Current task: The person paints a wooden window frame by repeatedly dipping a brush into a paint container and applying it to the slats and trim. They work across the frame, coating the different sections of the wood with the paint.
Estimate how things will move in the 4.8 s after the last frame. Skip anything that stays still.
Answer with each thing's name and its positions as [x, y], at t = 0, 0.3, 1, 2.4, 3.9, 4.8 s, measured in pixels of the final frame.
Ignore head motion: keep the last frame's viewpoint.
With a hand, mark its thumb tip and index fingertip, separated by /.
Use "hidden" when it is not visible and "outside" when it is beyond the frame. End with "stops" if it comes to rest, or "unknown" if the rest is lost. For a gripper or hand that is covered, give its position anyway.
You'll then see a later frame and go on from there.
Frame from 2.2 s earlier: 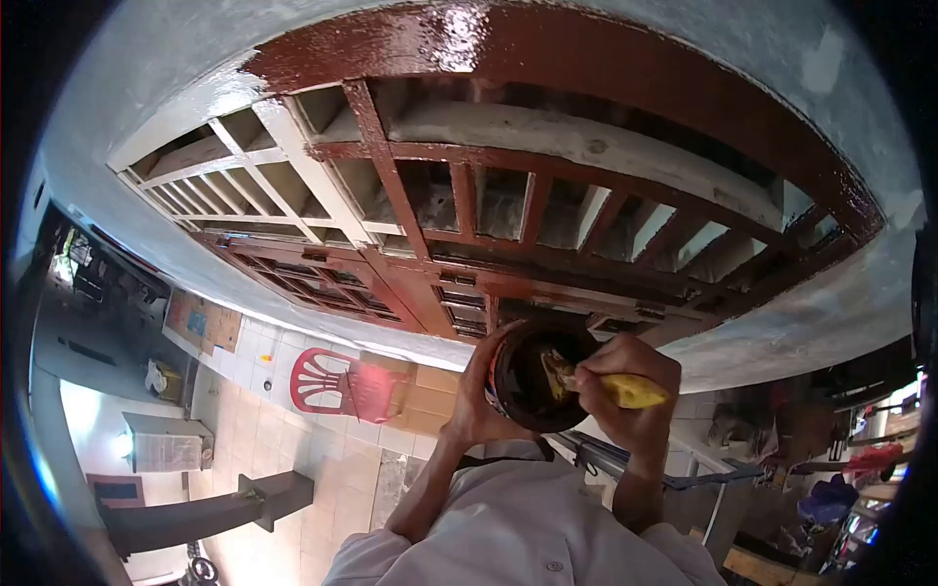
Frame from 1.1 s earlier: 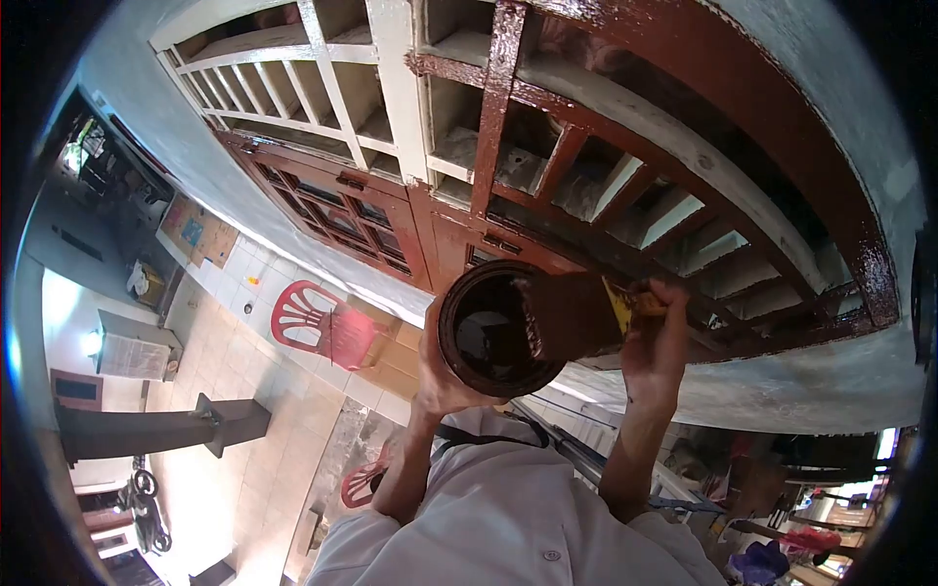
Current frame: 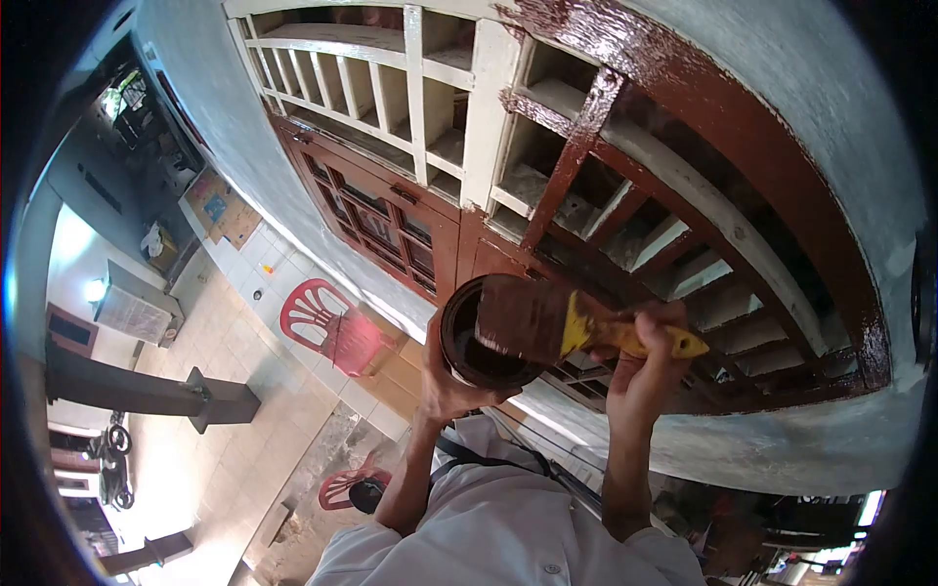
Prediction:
round can of brown paint: [497, 333] [484, 323] [446, 326] [408, 337] [408, 338] [417, 332]
yellow-handled paintbrush: [589, 327] [601, 271] [515, 147] [498, 168] [500, 149] [531, 178]
left hand: [513, 395]/[459, 301] [507, 386]/[444, 294] [478, 381]/[411, 306] [444, 383]/[382, 326] [445, 386]/[382, 326] [456, 384]/[387, 318]
right hand: [642, 315]/[644, 309] [668, 272]/[661, 274] [520, 163]/[530, 164] [510, 187]/[512, 183] [516, 131]/[519, 134] [550, 181]/[564, 180]

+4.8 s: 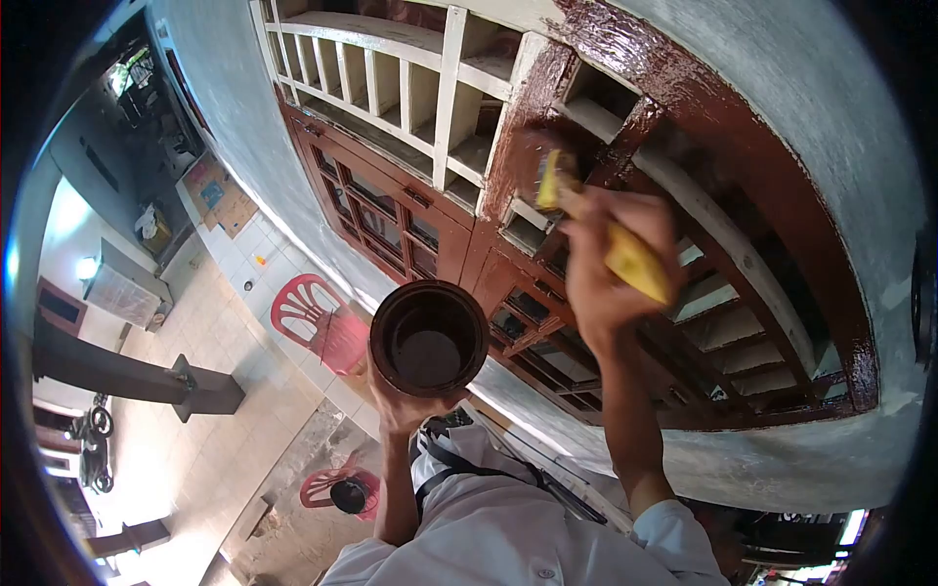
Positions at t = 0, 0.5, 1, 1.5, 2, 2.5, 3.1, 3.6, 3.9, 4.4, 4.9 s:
round can of brown paint: [429, 338] [491, 347] [502, 345] [509, 340] [511, 335] [516, 331] [522, 333] [498, 320] [493, 319] [472, 325] [470, 330]
yellow-handled paintbrush: [572, 198] [542, 322] [544, 320] [561, 326] [564, 322] [571, 314] [627, 321] [655, 241] [667, 136] [551, 145] [544, 151]
left hand: [466, 392]/[399, 322] [499, 403]/[442, 305] [509, 399]/[454, 304] [514, 398]/[465, 298] [515, 395]/[469, 297] [516, 386]/[474, 293] [520, 384]/[475, 291] [514, 377]/[457, 286] [509, 378]/[450, 289] [496, 380]/[429, 296] [493, 386]/[423, 303]
right hand: [590, 202]/[604, 203] [537, 318]/[550, 315] [524, 324]/[539, 315] [583, 297]/[588, 299] [609, 292]/[609, 291] [617, 289]/[613, 290] [640, 288]/[653, 305] [734, 233]/[725, 233] [747, 162]/[741, 166] [555, 162]/[564, 163] [553, 166]/[564, 168]

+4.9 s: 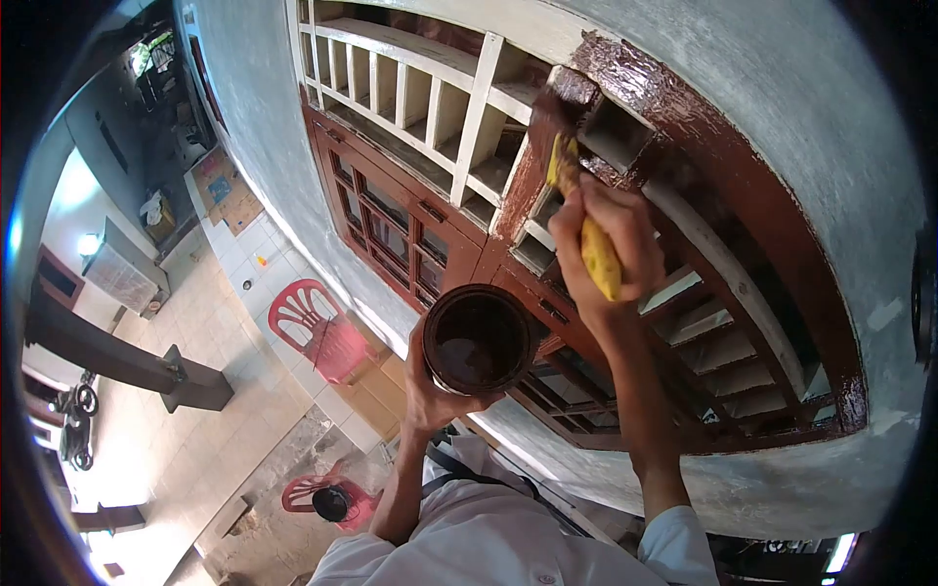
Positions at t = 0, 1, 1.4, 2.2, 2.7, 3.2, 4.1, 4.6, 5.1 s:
round can of brown paint: [479, 340] [455, 339] [447, 340] [429, 345] [431, 347] [436, 347] [502, 346] [513, 348] [504, 336]
yellow-handled paintbrush: [569, 176] [610, 173] [529, 261] [506, 261] [505, 281] [516, 284] [598, 334] [567, 320] [567, 322]
left hand: [498, 395]/[436, 311] [477, 395]/[416, 316] [473, 398]/[409, 317] [455, 396]/[399, 335] [455, 402]/[400, 337] [460, 399]/[409, 332] [507, 395]/[460, 303] [517, 401]/[474, 307] [506, 390]/[465, 303]
right hand: [575, 190]/[585, 192] [624, 187]/[633, 184] [535, 268]/[537, 268] [509, 258]/[516, 256] [502, 298]/[506, 294] [516, 299]/[520, 293] [622, 318]/[630, 322] [564, 311]/[576, 312] [613, 303]/[608, 305]

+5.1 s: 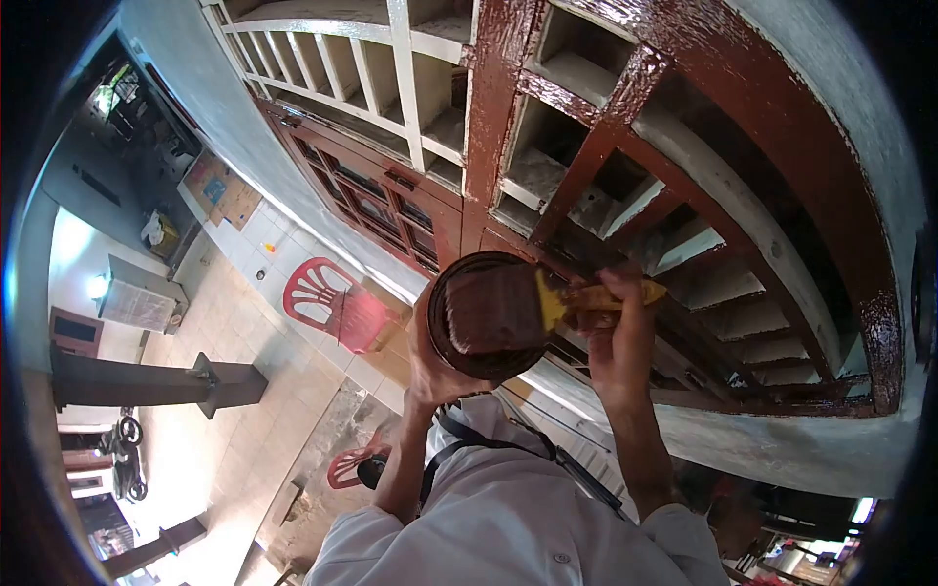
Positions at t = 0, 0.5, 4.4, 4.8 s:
round can of brown paint: [491, 316] [459, 323] hidden [406, 346]
yellow-handled paintbrush: [557, 300] [546, 242] [494, 225] [489, 256]
left hand: [499, 378]/[442, 284] [481, 371]/[418, 305] unknown
right hand: [612, 273]/[607, 274] [582, 267]/[603, 253] [493, 233]/[499, 236] [485, 272]/[488, 273]

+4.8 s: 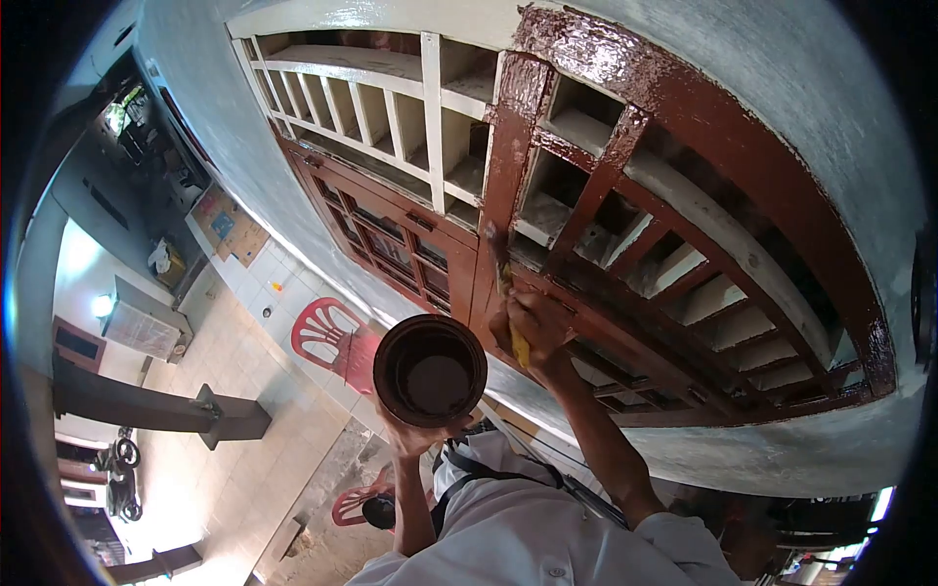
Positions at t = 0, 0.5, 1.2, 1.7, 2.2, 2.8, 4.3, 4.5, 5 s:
round can of brown paint: [429, 371] [428, 368] [436, 370] [424, 369] [427, 372] [427, 368] [458, 380] [502, 377] [581, 394]
yellow-handled paintbrush: [507, 286] [557, 189] [539, 147] [510, 219] [511, 258] [497, 275] [594, 352] [679, 378] [661, 408]
left hand: [461, 419]/[410, 368] [461, 415]/[409, 361] [470, 419]/[409, 353] [459, 417]/[406, 362] [460, 418]/[409, 366] [462, 422]/[394, 357] [482, 428]/[419, 358] [516, 429]/[455, 348] [576, 439]/[555, 350]
right hand: [503, 300]/[507, 301] [541, 230]/[558, 227] [542, 170]/[545, 168] [507, 231]/[511, 226] [505, 265]/[513, 262] [488, 292]/[495, 282] [625, 343]/[631, 341] [718, 381]/[722, 376] [685, 396]/[691, 399]

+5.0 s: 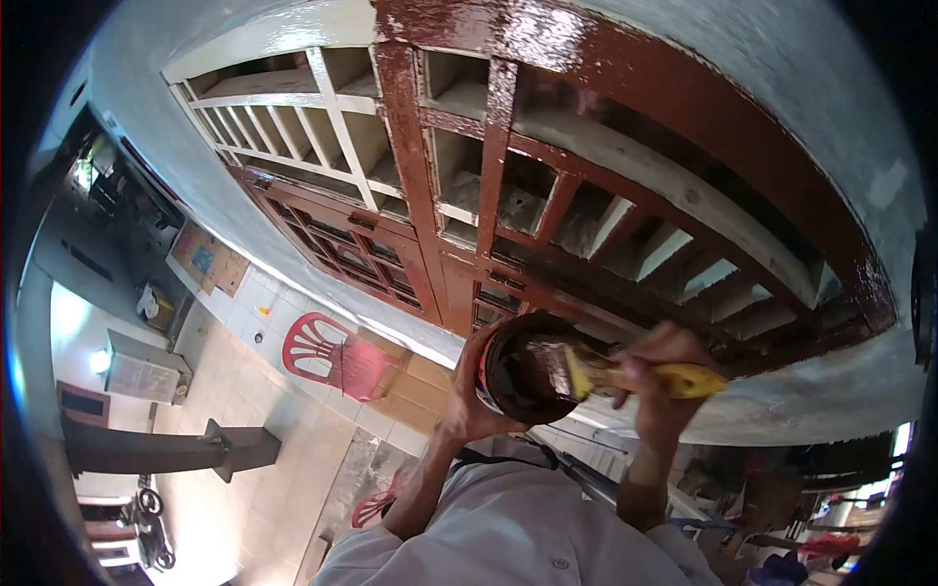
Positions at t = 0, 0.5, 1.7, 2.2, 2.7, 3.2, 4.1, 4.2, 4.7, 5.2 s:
round can of brown paint: [531, 369] [518, 371] [411, 368] [395, 376] hidden hidden hidden hidden hidden [378, 397]
yellow-handled paintbrush: [604, 375] [540, 369] [438, 273] [425, 269] [405, 258] [429, 275] [427, 273] [429, 266] [439, 269] [445, 271]
left hand: [536, 416]/[493, 327] [529, 421]/[472, 329] [448, 406]/[392, 359] [436, 417]/[371, 369] unknown
right hand: [631, 359]/[639, 361] [546, 356]/[551, 362] [444, 318]/[444, 305] [427, 317]/[414, 313] [375, 293]/[370, 290] [404, 310]/[395, 300] [409, 304]/[398, 297] [405, 298]/[401, 292] [412, 296]/[410, 278] [414, 309]/[426, 303]

